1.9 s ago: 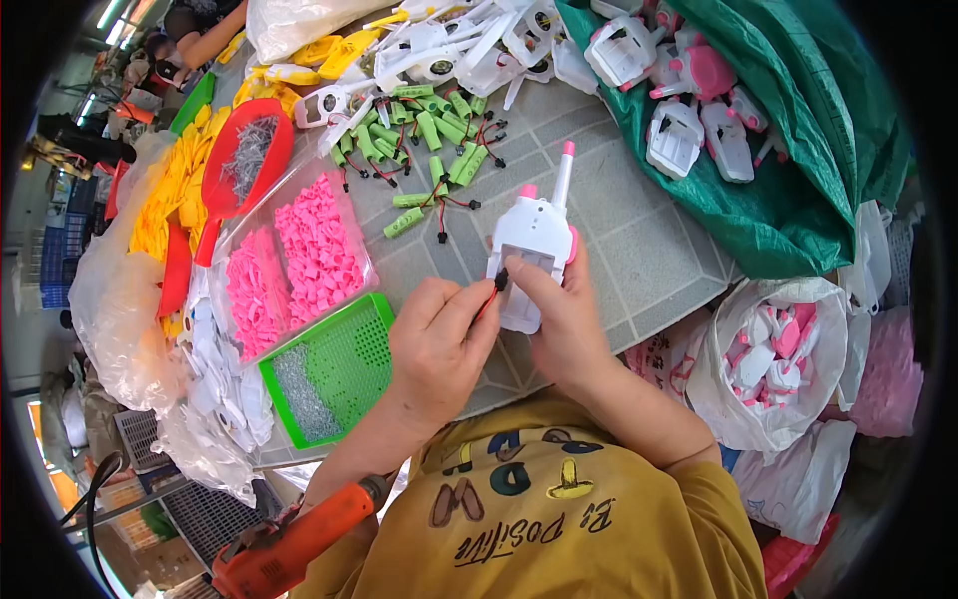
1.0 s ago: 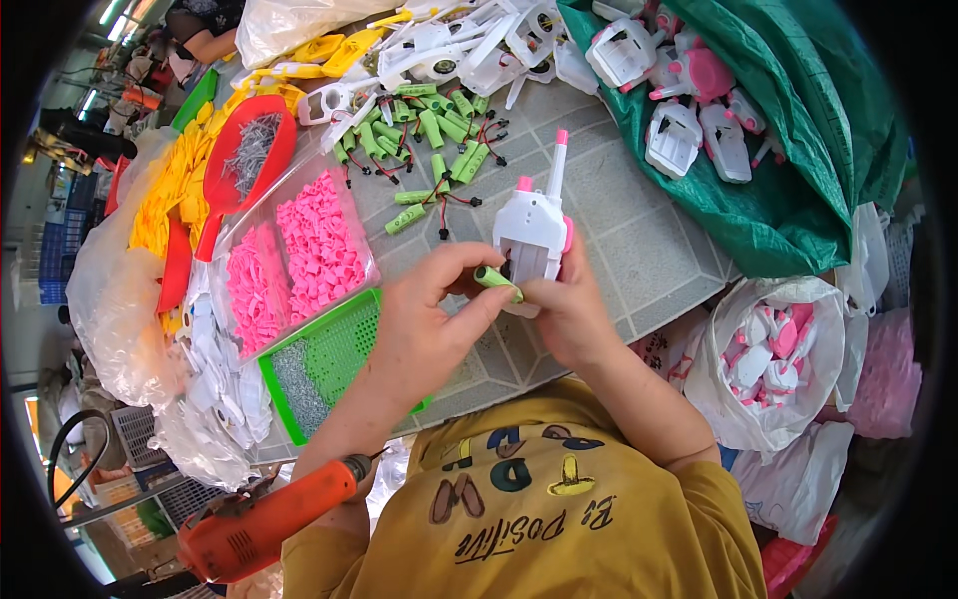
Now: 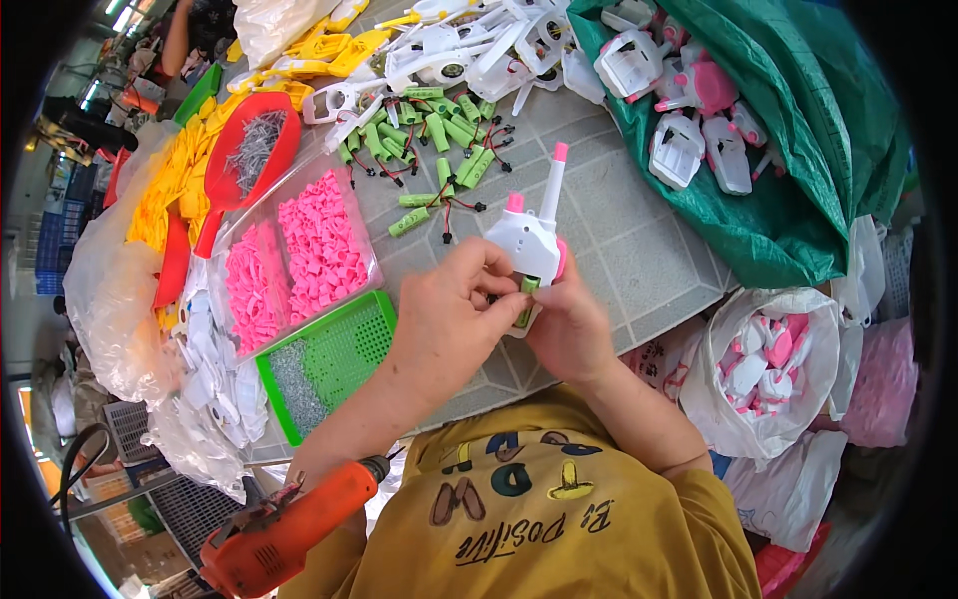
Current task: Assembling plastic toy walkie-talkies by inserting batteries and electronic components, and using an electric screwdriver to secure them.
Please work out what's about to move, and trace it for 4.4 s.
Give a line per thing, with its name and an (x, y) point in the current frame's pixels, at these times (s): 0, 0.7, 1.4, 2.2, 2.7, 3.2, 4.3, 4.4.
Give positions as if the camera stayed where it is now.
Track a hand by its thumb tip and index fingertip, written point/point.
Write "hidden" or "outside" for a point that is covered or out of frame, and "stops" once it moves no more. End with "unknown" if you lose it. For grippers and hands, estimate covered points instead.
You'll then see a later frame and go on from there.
white and pink toy walkie-talkie: (525, 252) (528, 245) (527, 252) (518, 290) (506, 301) (509, 228) (485, 261) (495, 255)
green battery with wire: (527, 299) (534, 282) (533, 290) hidden hidden (527, 260) (499, 300) (509, 292)
left hand: (519, 295)/(500, 271) (498, 280)/(469, 230) (505, 290)/(488, 235) (473, 299)/(473, 264) (450, 304)/(469, 279) (220, 317)/(210, 302) (414, 274)/(394, 233) (424, 276)/(405, 228)
right hand: (543, 295)/(519, 223) (532, 264)/(523, 218) (523, 285)/(538, 210) (518, 303)/(524, 239) (517, 327)/(501, 258) (511, 259)/(498, 188) (499, 316)/(458, 223) (510, 307)/(470, 216)

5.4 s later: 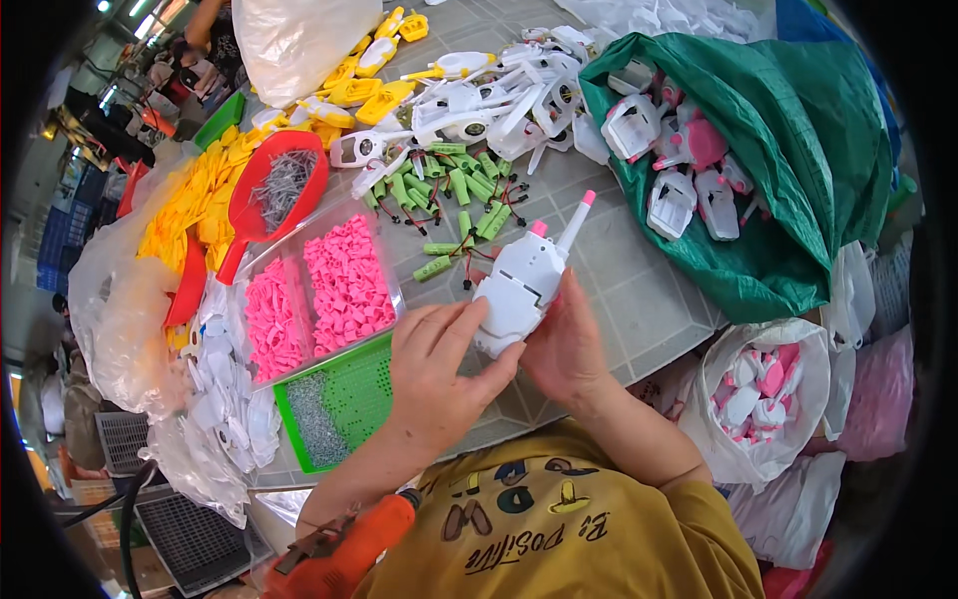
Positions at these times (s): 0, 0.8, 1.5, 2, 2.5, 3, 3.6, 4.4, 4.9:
white and pink toy walkie-talkie: (522, 285) (528, 287) (520, 329) (491, 327) (466, 364) (465, 371) (466, 368) (473, 363) (514, 372)
white battery cover: (506, 311) (515, 308) (502, 328) (478, 327) (458, 366) (456, 373) (456, 371) hidden hidden
orange electric screwdriver: (344, 554) (344, 554) (344, 554) (344, 554) (296, 416) (316, 430) (302, 440) (350, 381) (305, 512)
left hand: (504, 347)/(480, 304) (513, 355)/(489, 306) (481, 376)/(485, 333) (322, 460)/(286, 389) (367, 422)/(344, 385) (389, 419)/(373, 400) (398, 410)/(375, 397) (429, 393)/(412, 370) (326, 470)/(350, 380)
right hand: (575, 262)/(506, 247) (560, 287)/(524, 252) (536, 336)/(562, 236) (505, 349)/(472, 308) (474, 384)/(454, 343) (473, 391)/(452, 350) (470, 389)/(455, 350) (467, 392)/(452, 349) (512, 396)/(508, 353)

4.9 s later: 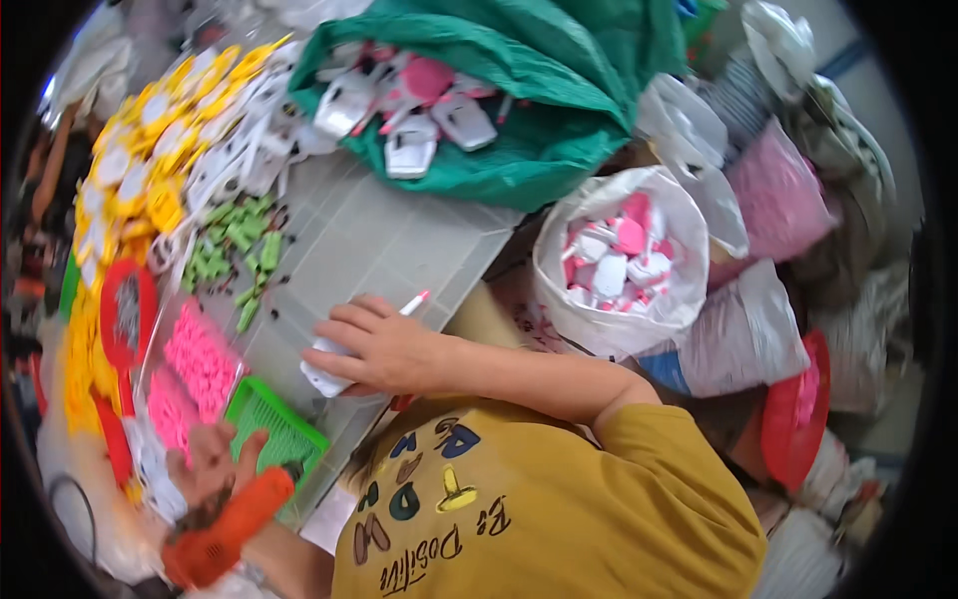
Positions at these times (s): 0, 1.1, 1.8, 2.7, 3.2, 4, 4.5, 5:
white and pink toy walkie-talkie: (410, 145) (410, 145) (427, 162) (366, 296) (361, 297) stops
left hand: (223, 502)/(211, 428) (359, 495)/(377, 444) (256, 302)/(257, 291) (338, 339)/(339, 326) (346, 334)/(345, 322) (349, 329)/(345, 320) (347, 334)/(343, 326) (347, 336)/(345, 324)
right hand: (356, 382)/(316, 349) (447, 149)/(470, 131) (424, 180)/(439, 127) (383, 321)/(374, 306) (378, 320)/(370, 306) stops

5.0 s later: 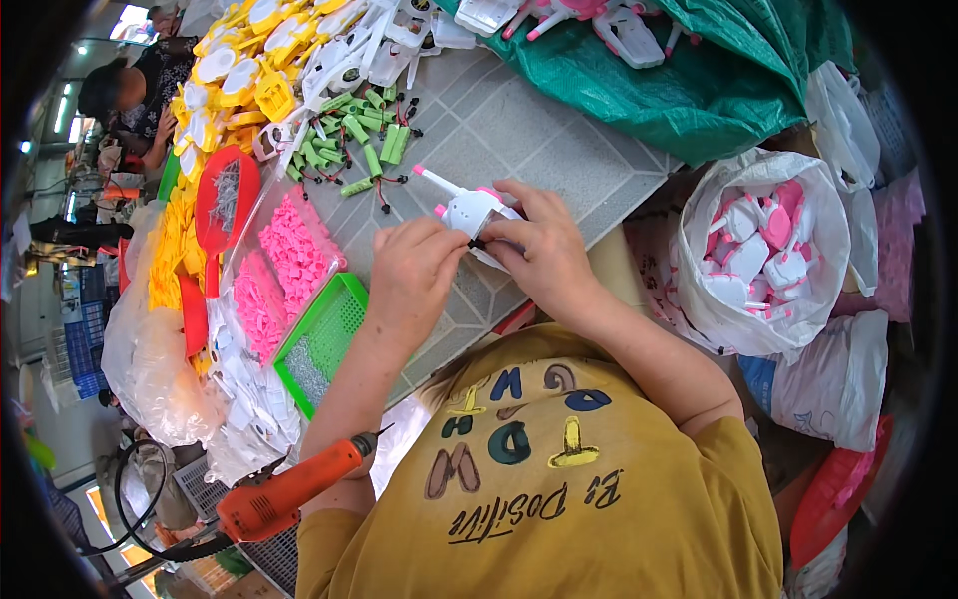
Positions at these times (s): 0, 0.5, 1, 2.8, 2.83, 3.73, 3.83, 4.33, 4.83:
white and pink toy walkie-talkie: (477, 216) (483, 217) (483, 215) (496, 231) stops
left hand: (459, 252)/(460, 239) (461, 245)/(467, 237) (459, 245)/(458, 234) (461, 270)/(452, 261) (462, 270)/(452, 261) (469, 270)/(459, 268) stops
right hand: (495, 246)/(489, 229) (489, 251)/(488, 234) (491, 252)/(489, 236) (488, 290)/(487, 244) (487, 289)/(487, 243) (485, 291)/(486, 245) (485, 291)/(486, 245) (485, 290)/(485, 244) (483, 298)/(484, 237)

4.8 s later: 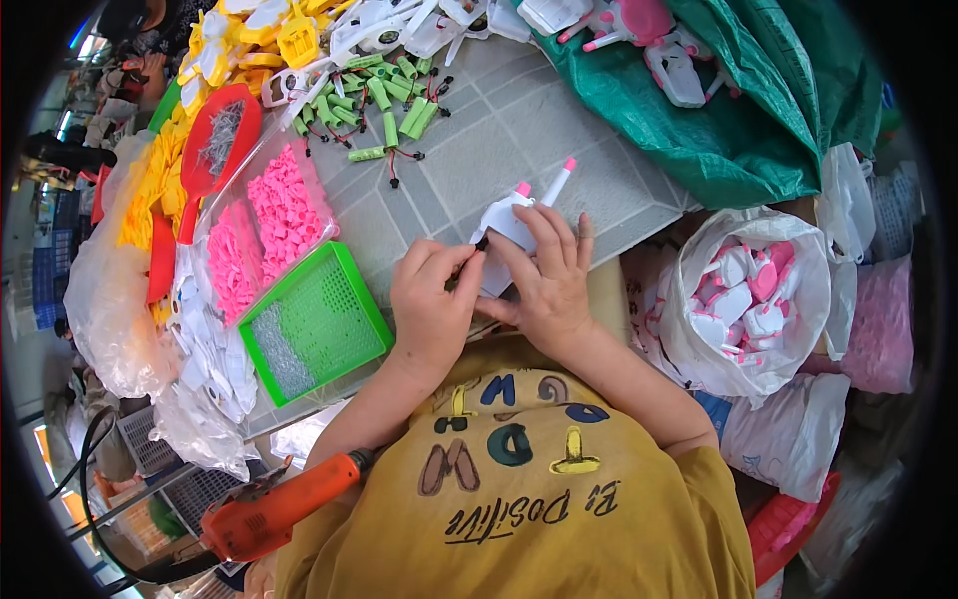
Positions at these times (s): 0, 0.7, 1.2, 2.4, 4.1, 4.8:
white and pink toy walkie-talkie: (506, 229) (520, 218) (542, 227) (509, 232) (513, 268) (525, 202)
green battery with wire: hidden hidden (487, 284) (517, 270) hidden (520, 246)
left hand: (474, 263)/(469, 253) (480, 281)/(483, 256) (499, 295)/(474, 247) (511, 269)/(502, 246) (464, 248)/(457, 226) (507, 276)/(493, 254)
right hand: (480, 294)/(496, 233) (513, 285)/(524, 186) (517, 264)/(527, 191) (532, 237)/(499, 209) (530, 311)/(500, 238) (555, 214)/(523, 168)

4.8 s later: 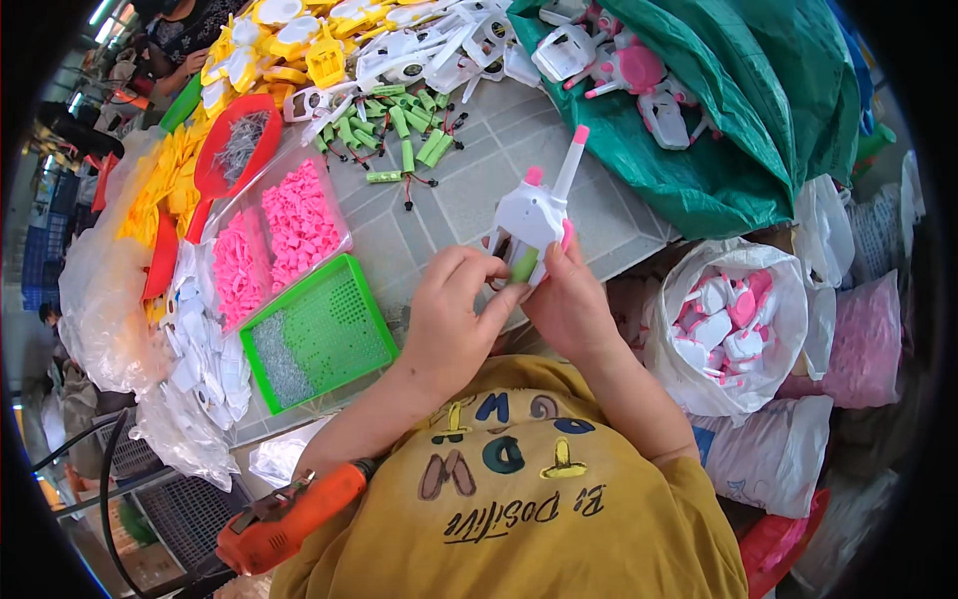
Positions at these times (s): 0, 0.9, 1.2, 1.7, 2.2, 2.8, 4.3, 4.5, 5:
white and pink toy walkie-talkie: (528, 228) (532, 230) (528, 231) (529, 239) (522, 238) (518, 242) (395, 224) (401, 217) (428, 233)
green battery with wire: (524, 265) (525, 262) (520, 266) (540, 266) (531, 270) (535, 274) (413, 248) (416, 244) (440, 270)
left hand: (511, 291)/(500, 271) (506, 280)/(505, 263) (506, 287)/(505, 265) (477, 289)/(489, 268) (493, 312)/(509, 273) (494, 309)/(523, 265) (254, 309)/(234, 297) (232, 371)/(218, 375) (422, 283)/(405, 253)
right hand: (555, 237)/(526, 199) (532, 266)/(533, 200) (523, 278)/(532, 202) (534, 268)/(527, 207) (522, 275)/(519, 211) (515, 285)/(515, 218) (398, 240)/(387, 190) (402, 225)/(394, 181) (431, 268)/(426, 199)

